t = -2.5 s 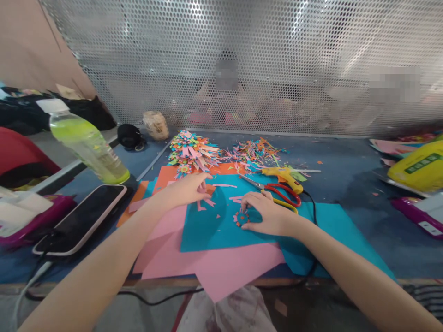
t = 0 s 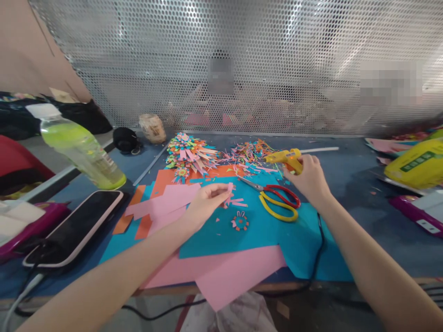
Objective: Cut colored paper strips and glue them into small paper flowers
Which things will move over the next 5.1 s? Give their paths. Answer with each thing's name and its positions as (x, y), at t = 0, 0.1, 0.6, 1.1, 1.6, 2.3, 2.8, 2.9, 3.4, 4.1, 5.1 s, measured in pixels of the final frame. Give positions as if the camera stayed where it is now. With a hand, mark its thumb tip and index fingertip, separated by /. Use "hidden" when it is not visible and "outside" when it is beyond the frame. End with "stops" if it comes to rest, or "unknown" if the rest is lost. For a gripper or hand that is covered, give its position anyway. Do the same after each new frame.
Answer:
yellow hot glue gun: (288, 159) (283, 155) (268, 165) (268, 166) (268, 167) (280, 166) (288, 176) stops
small round paper flower: (240, 221) (240, 221) (240, 221) (240, 221) (240, 221) (240, 221) (240, 221) (240, 221) (246, 225) (253, 205) (245, 195)
right hand: (285, 168)/(296, 161) (281, 170)/(291, 158) (270, 181)/(279, 170) (270, 181)/(277, 173) (272, 181)/(276, 173) (277, 177)/(286, 168) (245, 227)/(240, 206) (244, 229)/(237, 209) (250, 225)/(245, 215) (252, 204)/(252, 195) (239, 204)/(235, 204)

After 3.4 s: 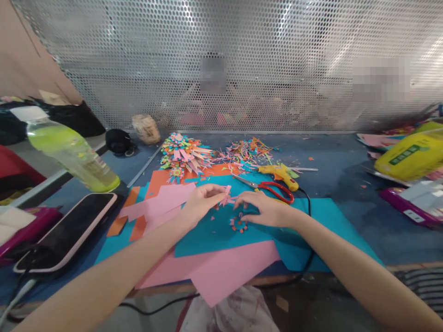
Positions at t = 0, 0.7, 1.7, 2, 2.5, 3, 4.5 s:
small round paper flower: (239, 222) (246, 202) (238, 193) (236, 191) (244, 184) (245, 181) (240, 182)
short pink paper strip: (226, 194) (222, 190) (220, 187) (221, 188) (222, 187) (227, 192) (232, 199)
left hand: (229, 195)/(227, 193) (225, 188)/(225, 189) (222, 185)/(222, 187) (223, 187)/(222, 187) (225, 187)/(225, 187) (229, 193)/(229, 190) (234, 196)/(234, 197)
right hand: (244, 222)/(239, 212) (245, 201)/(245, 193) (233, 202)/(230, 202) (238, 194)/(231, 190) (244, 187)/(242, 179) (248, 183)/(251, 179) (244, 189)/(246, 185)

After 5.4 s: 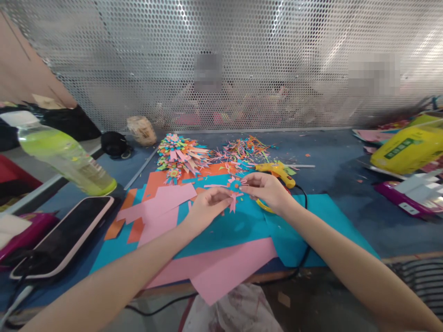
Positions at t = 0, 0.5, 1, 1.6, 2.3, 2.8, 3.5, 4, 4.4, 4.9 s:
red and yellow scissors: (262, 198) (262, 198) (262, 198) (262, 198) (259, 191) (258, 186) (252, 196) stops
small round paper flower: (235, 183) (235, 182) (234, 183) (239, 193) (224, 198) stops
short pink paper strip: (233, 203) (232, 202) (232, 201) (226, 194) (223, 186) (205, 174) (214, 180) (216, 181) (217, 181) hidden
left hand: (235, 199)/(234, 196) (234, 199)/(234, 198) (234, 199)/(234, 198) (227, 192)/(227, 192) (223, 188)/(223, 187) (205, 176)/(204, 174) (214, 181)/(215, 180) (217, 184)/(218, 183) (217, 184)/(217, 183) (210, 178)/(209, 172)
right hand: (239, 188)/(242, 184) (241, 188)/(243, 183) (240, 186)/(241, 183) (242, 196)/(238, 196) (271, 200)/(267, 189) (251, 191)/(260, 179) (243, 202)/(256, 193) (244, 202)/(256, 193) (247, 200)/(258, 193) (246, 205)/(257, 194)

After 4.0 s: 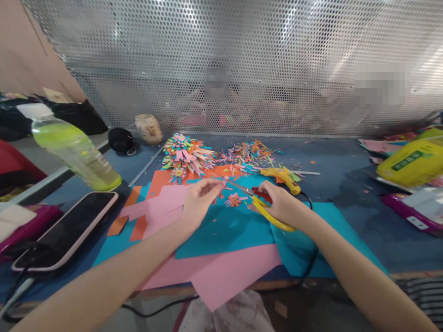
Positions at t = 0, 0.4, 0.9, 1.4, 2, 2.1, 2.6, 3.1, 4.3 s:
red and yellow scissors: (259, 200) (259, 200) (257, 201) (258, 203) (257, 205) (257, 205) (263, 193) stops
small round paper flower: (234, 200) (234, 200) (234, 200) (234, 200) (234, 200) (234, 200) (201, 175) (153, 160) (233, 195)
left hand: (224, 186)/(224, 185) (224, 186)/(224, 185) (216, 179)/(215, 173) (217, 182)/(219, 177) (222, 192)/(222, 180) (221, 189)/(220, 177) (216, 182)/(213, 165) (168, 148)/(151, 139) (221, 187)/(220, 184)
right hand: (250, 206)/(261, 197) (253, 204)/(263, 198) (251, 209)/(262, 199) (251, 212)/(262, 200) (252, 216)/(261, 201) (252, 217)/(262, 202) (256, 196)/(269, 191) (257, 193)/(269, 187) (258, 192)/(264, 186)

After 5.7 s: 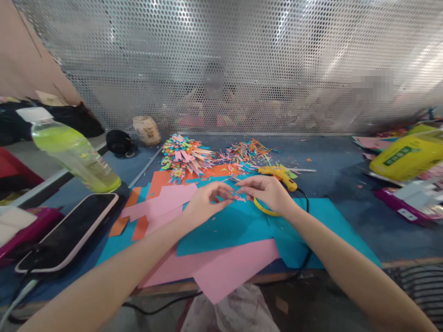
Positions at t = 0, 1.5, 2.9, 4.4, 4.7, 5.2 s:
left hand: (232, 201)/(233, 193) (227, 205)/(238, 196) (231, 178)/(236, 161) (234, 188)/(230, 174) (235, 190)/(230, 176) (229, 185)/(224, 174)
right hand: (242, 189)/(237, 186) (239, 199)/(231, 199) (240, 198)/(236, 188) (239, 202)/(235, 187) (241, 198)/(237, 187) (242, 200)/(238, 191)

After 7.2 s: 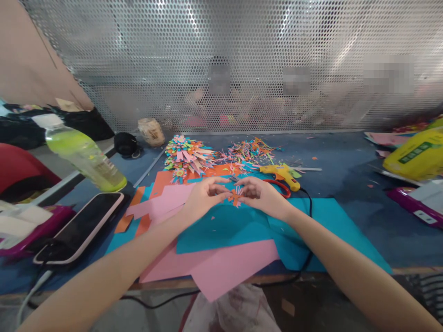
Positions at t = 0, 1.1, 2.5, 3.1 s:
left hand: (231, 194)/(229, 182) (227, 187)/(223, 180) (227, 187)/(222, 174) (231, 193)/(227, 183)

